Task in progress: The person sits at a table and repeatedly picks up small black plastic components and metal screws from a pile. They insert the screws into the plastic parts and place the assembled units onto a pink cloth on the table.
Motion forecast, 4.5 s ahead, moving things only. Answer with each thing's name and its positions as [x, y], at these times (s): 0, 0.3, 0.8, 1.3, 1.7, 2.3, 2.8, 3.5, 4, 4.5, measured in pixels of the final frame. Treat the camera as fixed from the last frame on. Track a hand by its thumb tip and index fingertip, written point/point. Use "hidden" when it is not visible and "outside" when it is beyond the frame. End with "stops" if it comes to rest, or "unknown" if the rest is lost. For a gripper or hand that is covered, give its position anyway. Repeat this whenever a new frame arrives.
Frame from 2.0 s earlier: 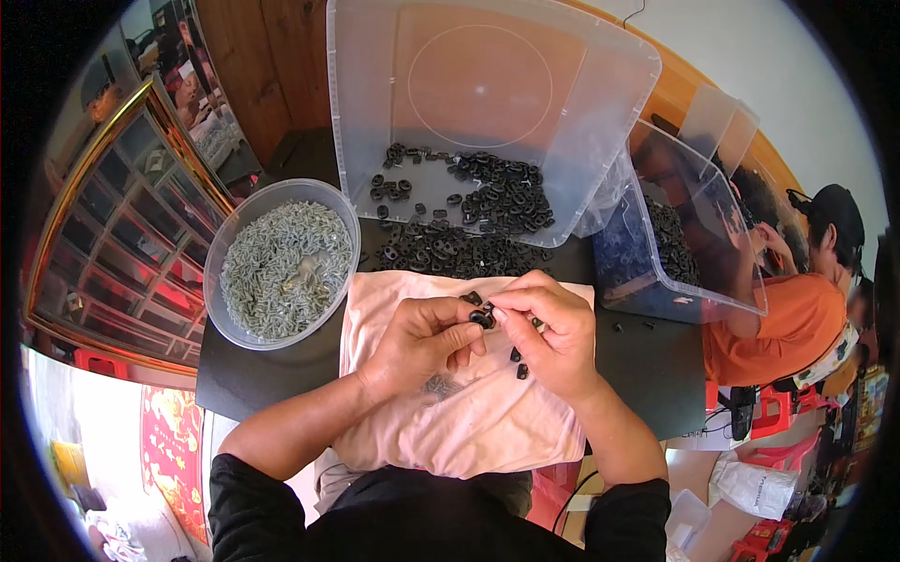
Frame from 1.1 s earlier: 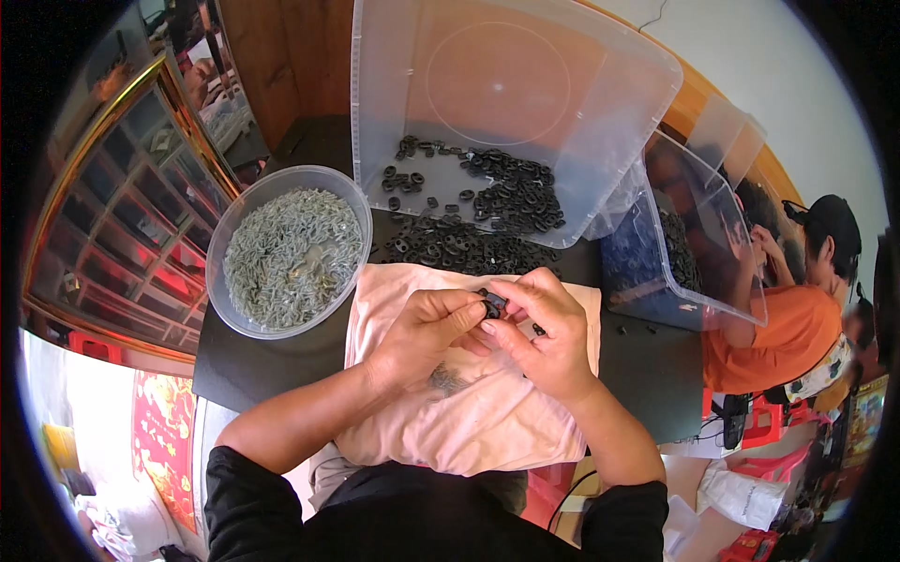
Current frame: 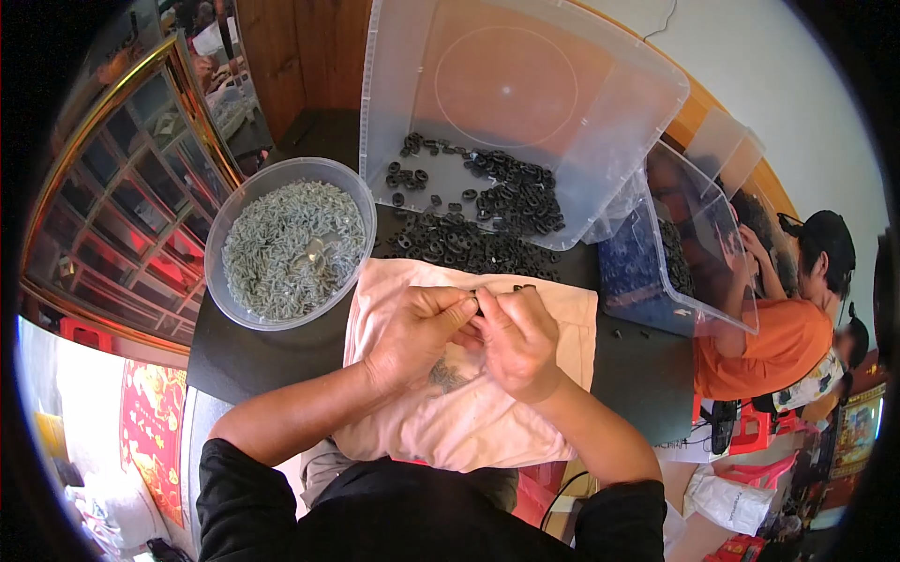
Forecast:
small black plastic insert: hidden hidden hidden hidden [510, 304] [511, 304] [509, 305] [494, 321] [498, 320] [488, 321]
left hand: [472, 302]/[488, 316] [475, 294]/[492, 309] [451, 255]/[464, 260] [463, 291]/[464, 292] [462, 315]/[461, 312] [481, 377]/[479, 371] [487, 351]/[481, 343] [493, 338]/[492, 330] [490, 336]/[489, 331] [485, 334]/[479, 331]
right hand: [483, 321]/[486, 286] [490, 313]/[495, 281] [722, 245]/[730, 232] [505, 323]/[507, 313] [512, 311]/[520, 311] [503, 315]/[508, 295] [510, 318]/[504, 297] [506, 324]/[506, 322] [508, 324]/[509, 326] [499, 323]/[503, 325]

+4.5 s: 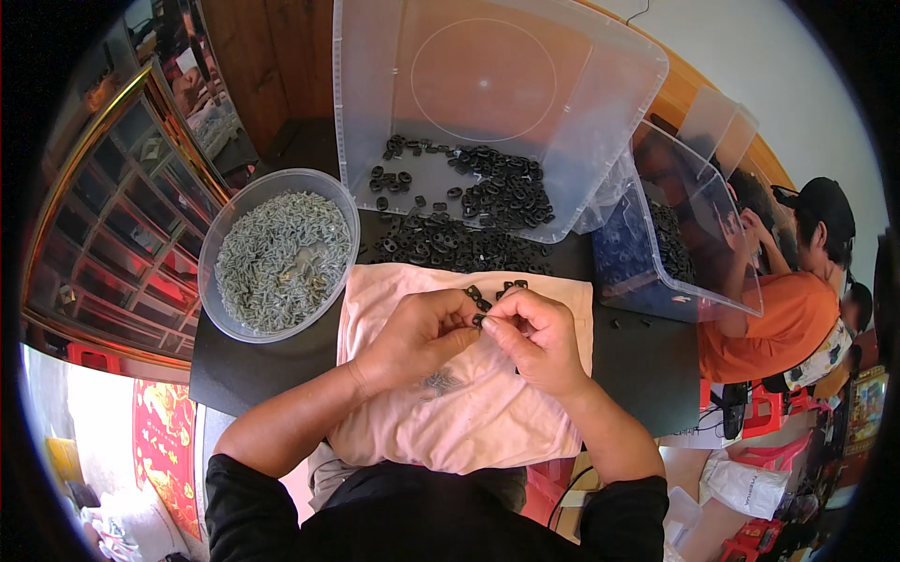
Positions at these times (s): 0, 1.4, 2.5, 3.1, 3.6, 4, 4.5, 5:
small black plastic insert: [478, 320] [479, 322] [481, 314] [526, 270] [515, 280] [508, 299] [506, 295] [508, 302]
black plastic oval housing: hidden hidden hidden hidden [467, 280] [484, 302] [487, 310] [488, 311]
left hand: [476, 334]/[470, 331] [474, 336]/[475, 330] [472, 324]/[472, 323] [436, 248]/[431, 237] [465, 280]/[475, 268] [482, 305]/[488, 294] [479, 324]/[487, 302] [482, 319]/[483, 303]
right hand: [489, 323]/[493, 324] [492, 325]/[496, 328] [491, 320]/[496, 322] [535, 268]/[533, 275] [523, 284]/[525, 291] [519, 295]/[521, 301] [519, 300]/[519, 300] [517, 309]/[520, 308]

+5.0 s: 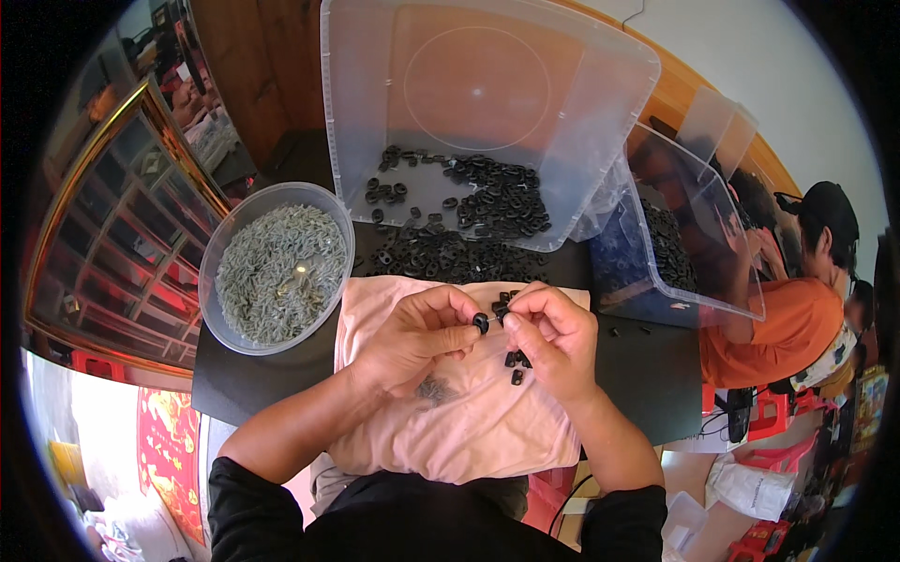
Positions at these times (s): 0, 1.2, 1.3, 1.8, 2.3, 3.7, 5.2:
black plastic oval housing: [481, 323] [482, 323] [484, 324] [481, 315] [483, 323] [648, 261] hidden
left hand: [474, 330]/[476, 315] [480, 334]/[477, 324] [479, 329]/[481, 323] [463, 310]/[477, 315] [465, 320]/[474, 322] [439, 279]/[458, 292] [439, 361]/[433, 356]
right hand: [509, 320]/[513, 319] [501, 325]/[507, 330] [501, 325]/[507, 330] [480, 333]/[494, 307] [485, 336]/[494, 311] [640, 274]/[663, 248] [506, 317]/[509, 315]

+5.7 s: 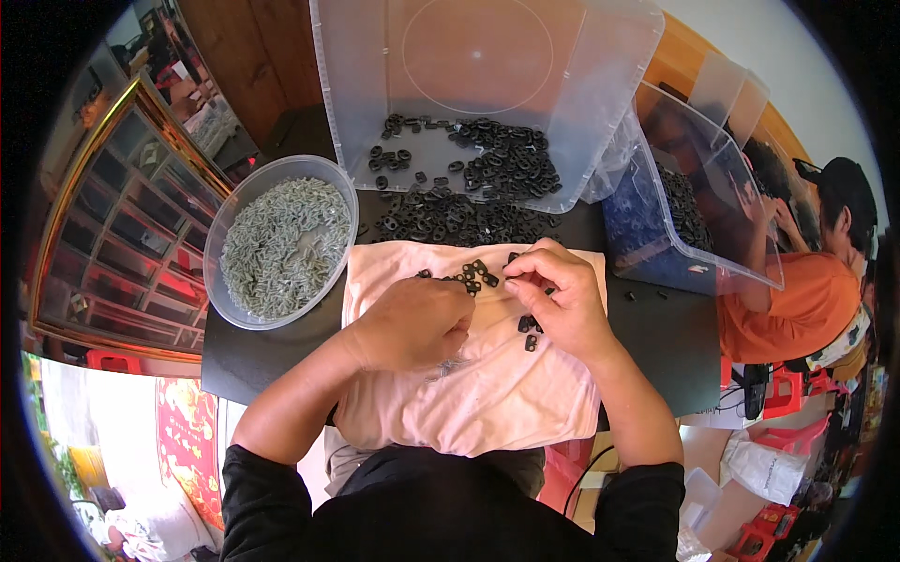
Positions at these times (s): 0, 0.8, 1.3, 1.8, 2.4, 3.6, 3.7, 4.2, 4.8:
small black plastic insert: [505, 277] [506, 276] [504, 287] [499, 290] [497, 288] [497, 286] [516, 266] [540, 236] [543, 236]
left hand: [457, 339]/[452, 333] [463, 347]/[456, 339] [480, 296]/[486, 288] [486, 294]/[493, 293] [487, 291]/[491, 284] [487, 290]/[489, 286] [471, 266]/[472, 264] [457, 181]/[451, 174] [468, 189]/[467, 175]
right hand: [513, 284]/[512, 277] [512, 285]/[515, 273] [512, 291]/[502, 277] [510, 295]/[513, 279] [503, 292]/[510, 287] [507, 287]/[510, 296] [530, 266]/[530, 271] [542, 241]/[541, 238] [544, 241]/[545, 238]

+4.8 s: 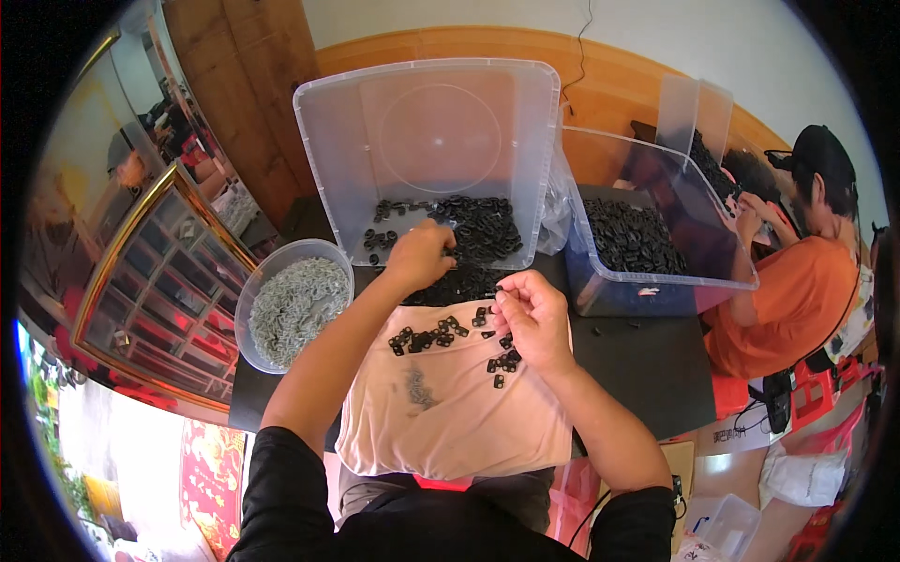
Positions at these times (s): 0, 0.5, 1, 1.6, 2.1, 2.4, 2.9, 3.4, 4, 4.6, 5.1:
small black plastic insert: [498, 289] [494, 292] [480, 309] [476, 316] [468, 325] [466, 327] hidden hidden hidden hidden hidden
black plastic oval housing: hidden [449, 273] [443, 308] [463, 333] [468, 338] [466, 338] [462, 328] [462, 337] [464, 327] hidden hidden
left hand: [447, 258]/[445, 246] [445, 274]/[446, 271] [436, 308]/[442, 305] [459, 345]/[469, 329] [461, 342]/[466, 337] [460, 337]/[464, 339] [454, 329]/[455, 336] [455, 334]/[453, 343] [454, 326]/[456, 336] [420, 299]/[418, 297] [427, 323]/[424, 323]
right hand: [499, 293]/[500, 291] [496, 296]/[496, 292] [487, 310]/[487, 306] [486, 321]/[480, 311] [480, 328]/[474, 318] [477, 332]/[471, 323] [468, 342]/[462, 311] [469, 348]/[461, 324] [472, 335]/[469, 311] [535, 285]/[534, 280] [470, 332]/[472, 328]

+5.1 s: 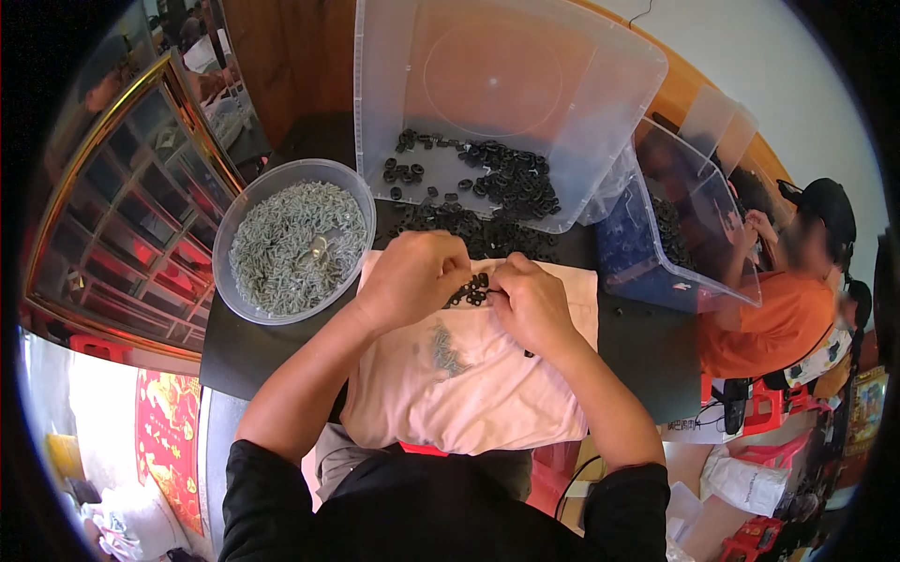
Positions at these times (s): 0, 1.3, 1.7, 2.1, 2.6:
small black plastic insert: hidden [513, 283] [517, 283] [506, 287] [491, 297]
small metal screw: hidden hidden [464, 311] [479, 291] [482, 294]
left hand: [463, 277]/[458, 277] [426, 325]/[421, 317] [459, 316]/[460, 308] [476, 288]/[477, 296] [480, 294]/[482, 299]

